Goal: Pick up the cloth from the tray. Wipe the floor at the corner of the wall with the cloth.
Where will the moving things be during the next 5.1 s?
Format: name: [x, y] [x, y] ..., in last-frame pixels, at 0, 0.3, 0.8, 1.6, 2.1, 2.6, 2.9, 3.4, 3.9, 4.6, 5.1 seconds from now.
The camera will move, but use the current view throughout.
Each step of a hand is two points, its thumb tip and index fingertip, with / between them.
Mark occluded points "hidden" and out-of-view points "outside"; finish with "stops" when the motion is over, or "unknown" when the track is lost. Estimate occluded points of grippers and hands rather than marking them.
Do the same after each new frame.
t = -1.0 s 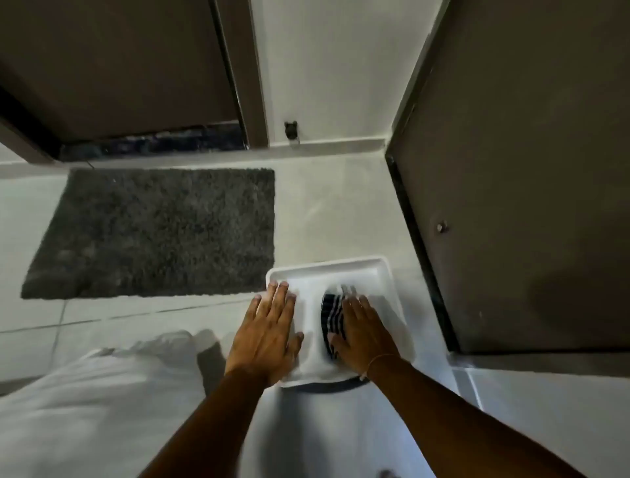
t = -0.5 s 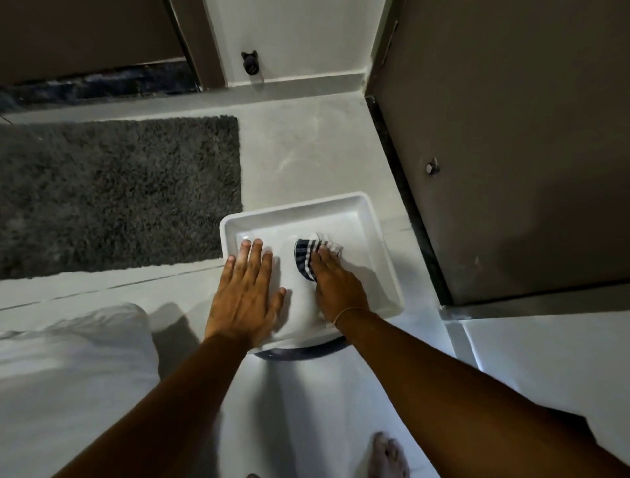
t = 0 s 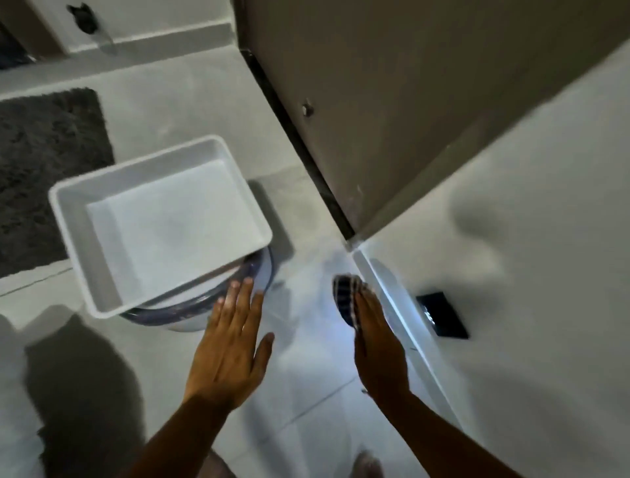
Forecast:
navy and white checked cloth: [349, 299] [402, 362] [372, 306] [360, 286] [356, 280] [338, 251] [401, 361] [402, 365] [395, 351] [354, 277] [381, 326]
left hand: [270, 333]/[257, 289] [322, 365]/[312, 336] [321, 349]/[310, 320] [323, 335]/[306, 305] [322, 330]/[304, 296] [322, 329]/[303, 297] [329, 338]/[312, 304] [336, 349]/[321, 313] [337, 346]/[320, 311] [348, 350]/[324, 314] [348, 363]/[327, 322]
right hand: [363, 325]/[362, 292] [410, 391]/[401, 364] [370, 327]/[373, 307] [357, 305]/[357, 284] [354, 301]/[355, 281] [338, 271]/[338, 250] [398, 386]/[398, 366] [393, 385]/[401, 364] [390, 370]/[394, 346] [351, 296]/[353, 275] [376, 346]/[382, 325]

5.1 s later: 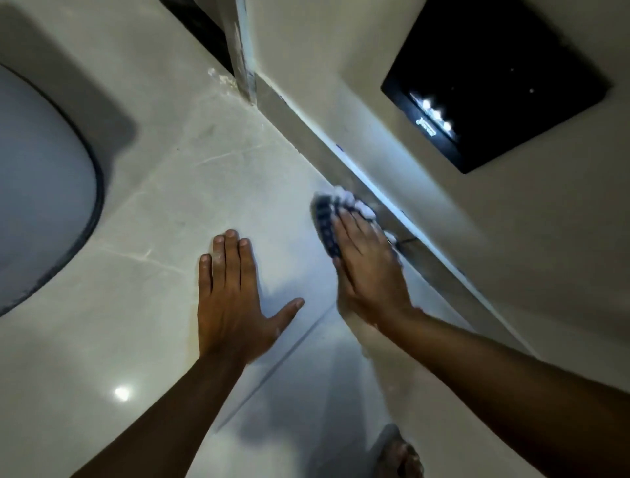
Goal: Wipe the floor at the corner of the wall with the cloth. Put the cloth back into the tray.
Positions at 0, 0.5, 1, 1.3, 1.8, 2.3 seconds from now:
navy and white checked cloth: [342, 219] [301, 176] [387, 267] [386, 259] hidden outside
left hand: [298, 298]/[242, 242] [295, 296]/[243, 240] [301, 306]/[254, 251] [282, 328]/[222, 253] unknown
right hand: [342, 256]/[344, 217] [305, 209]/[297, 171] [418, 302]/[391, 274] [414, 304]/[388, 262] unknown

